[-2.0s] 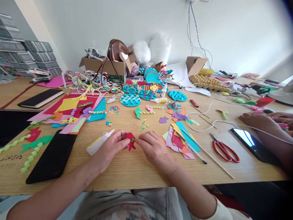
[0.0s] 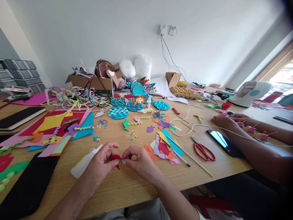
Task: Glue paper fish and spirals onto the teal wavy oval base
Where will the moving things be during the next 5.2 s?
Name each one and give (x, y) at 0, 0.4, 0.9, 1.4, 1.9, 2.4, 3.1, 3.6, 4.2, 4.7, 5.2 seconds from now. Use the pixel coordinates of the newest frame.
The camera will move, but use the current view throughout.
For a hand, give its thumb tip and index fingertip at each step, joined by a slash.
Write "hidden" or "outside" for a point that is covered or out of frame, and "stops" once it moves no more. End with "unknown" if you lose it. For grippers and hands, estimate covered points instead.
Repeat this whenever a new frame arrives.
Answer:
red paper fish with coloured patches: (115, 159) (118, 154) (122, 147) (117, 158) (120, 149) (117, 145) (120, 138) (120, 136) (128, 132) (128, 134) (129, 136)
green pipe-cleaner spiral: (123, 161) (124, 156) (127, 151) (125, 158) (128, 152) (128, 152) (129, 146) (128, 143) (132, 139) (133, 139) (132, 142)
orange paper scrap: (150, 152) (150, 152) (150, 152) (150, 152) (150, 152) (152, 159) (159, 173) stops
left hand: (122, 160)/(119, 148) (119, 160)/(121, 142) (121, 157)/(118, 138) (124, 166)/(123, 158) (123, 161)/(123, 155) (125, 154)/(127, 152) (118, 148)/(118, 145) (114, 141)/(116, 140) (123, 136)/(124, 137) (123, 135)/(123, 134) (128, 138)/(127, 140)
right hand: (124, 162)/(122, 163) (125, 157)/(124, 158) (127, 153)/(128, 154) (128, 159)/(124, 162) (129, 152)/(129, 157) (128, 152)/(124, 154) (130, 148)/(127, 150) (129, 146)/(129, 147) (133, 143)/(133, 145) (133, 143)/(132, 146) (133, 144)/(131, 148)

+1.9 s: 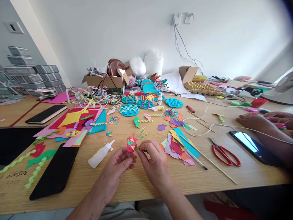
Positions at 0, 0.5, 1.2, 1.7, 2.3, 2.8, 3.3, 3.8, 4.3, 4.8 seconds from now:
red paper fish with coloured patches: (131, 145) (129, 141) (131, 135) (132, 133) (139, 129) (139, 131) (140, 133) (131, 130) (131, 144) (131, 155)
green pipe-cleaner spiral: (139, 149) (139, 149) (140, 143) (139, 140) (143, 137) (144, 137) (142, 140) (141, 139) (151, 143) (137, 156)
orange paper scrap: (162, 148) (164, 157) (161, 152) stops
left hand: (134, 157)/(134, 151) (136, 150)/(138, 148) (129, 144)/(129, 142) (126, 137)/(127, 136) (134, 132)/(135, 134) (135, 132)/(134, 131) (139, 135)/(138, 136) (128, 132)/(126, 133) (126, 144)/(127, 148) (124, 159)/(130, 160)
right hand: (140, 148)/(140, 154) (139, 149)/(135, 151) (141, 145)/(138, 147) (140, 143)/(140, 144) (144, 140)/(144, 142) (144, 140)/(143, 143) (144, 141)/(142, 145) (146, 143)/(143, 146) (153, 147)/(151, 146) (142, 156)/(136, 159)

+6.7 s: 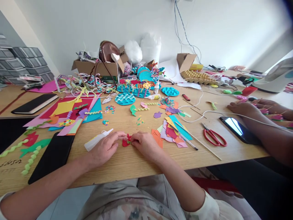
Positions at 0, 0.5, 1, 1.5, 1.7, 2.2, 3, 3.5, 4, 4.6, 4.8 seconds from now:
red paper fish with coloured patches: (126, 141) (127, 141) (126, 140) (130, 131) (133, 125) (130, 124) (129, 121) (128, 124) (128, 127) (129, 135) (132, 138)
green pipe-cleaner spiral: (130, 142) (131, 141) (130, 141) (136, 136) (141, 135) (139, 136) (138, 132) (137, 127) (138, 124) (134, 129) (136, 131)
left hand: (116, 143)/(127, 137) (118, 144)/(131, 139) (116, 140)/(124, 134) (121, 135)/(124, 125) (129, 127)/(131, 120) (127, 119)/(130, 115) (126, 123)/(129, 117) (116, 120)/(121, 117) (118, 120)/(125, 119) (126, 128)/(126, 128) (128, 132)/(127, 131)
right hand: (133, 141)/(130, 144) (133, 141)/(130, 143) (134, 141)/(131, 144) (134, 134)/(136, 135) (139, 129)/(141, 131) (138, 127)/(139, 130) (137, 124)/(137, 127) (137, 124)/(139, 125) (136, 120)/(137, 119) (134, 128)/(133, 125) (135, 130)/(134, 127)

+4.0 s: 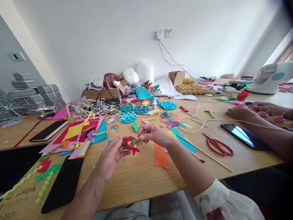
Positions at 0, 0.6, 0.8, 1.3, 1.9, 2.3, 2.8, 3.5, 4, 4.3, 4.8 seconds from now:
red paper fish with coloured patches: (132, 144) (134, 152) (137, 155) (137, 157) (135, 150) (128, 140) (137, 161) (132, 144) (130, 143) (132, 145) (138, 161)
green pipe-cleaner spiral: (141, 141) (138, 146) (140, 147) (140, 150) (141, 144) (147, 136) (147, 149) (145, 144) (145, 147) (147, 148) (149, 148)
left hand: (123, 139)/(129, 138) (130, 145)/(131, 145) (132, 149)/(132, 148) (136, 152)/(133, 154) (132, 149)/(130, 150) (125, 144)/(122, 141) (134, 160)/(139, 164) (130, 149)/(128, 147) (128, 148)/(126, 146) (130, 150)/(128, 148) (133, 157)/(137, 162)
right hand: (138, 138)/(139, 136) (137, 145)/(137, 142) (138, 147)/(138, 144) (139, 149)/(139, 146) (139, 143)/(139, 141) (146, 133)/(148, 134) (148, 149)/(150, 149) (145, 144)/(147, 145) (147, 147)/(149, 148) (149, 147)/(151, 148) (150, 150)/(151, 149)

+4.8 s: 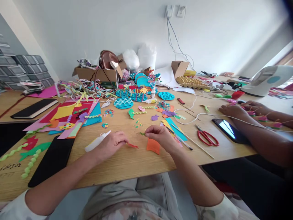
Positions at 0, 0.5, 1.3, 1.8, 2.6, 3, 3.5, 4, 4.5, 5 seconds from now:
green pipe-cleaner spiral: (143, 134) (133, 143) (130, 145) stops
left hand: (126, 142)/(130, 147) (123, 143)/(126, 148) (122, 144)/(129, 148) (124, 145)/(131, 149) (122, 145)/(131, 148) (117, 143)/(129, 147) (124, 144)/(131, 148) (118, 145)/(129, 148) (124, 144)/(131, 147) (123, 146)/(131, 148)
right hand: (144, 136)/(146, 136) (136, 141)/(133, 145) (133, 141)/(130, 145) (133, 142)/(130, 146) stops

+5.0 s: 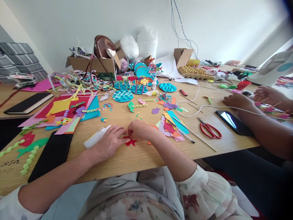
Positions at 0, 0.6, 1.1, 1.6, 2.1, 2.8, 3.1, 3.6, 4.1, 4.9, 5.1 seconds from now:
red paper fish with coloured patches: (130, 141) (130, 141) (130, 141) (130, 141) (129, 141) (129, 140) (125, 135) (134, 115) (130, 114) (121, 111) (117, 115)
green pipe-cleaner spiral: (130, 137) (130, 137) (131, 136) (131, 137) (133, 135) (133, 135) (132, 133) (136, 131) (133, 130) (125, 128) (124, 128)
left hand: (123, 140)/(132, 141) (113, 139)/(128, 140) (124, 141)/(131, 141) (116, 135)/(124, 134) (122, 136)/(128, 132) (125, 135)/(131, 129) (126, 127)/(128, 122) (125, 119)/(128, 115) (134, 125)/(132, 123) (128, 125)/(128, 124) (126, 127)/(125, 126)
right hand: (133, 137)/(129, 137) (132, 137)/(130, 137) (132, 137)/(130, 137) (135, 136)/(130, 138) (136, 131)/(131, 133) (138, 133)/(134, 135) (138, 133)/(134, 134) (137, 128)/(135, 126) (132, 126)/(135, 125) (126, 134)/(127, 132) (125, 135)/(127, 133)

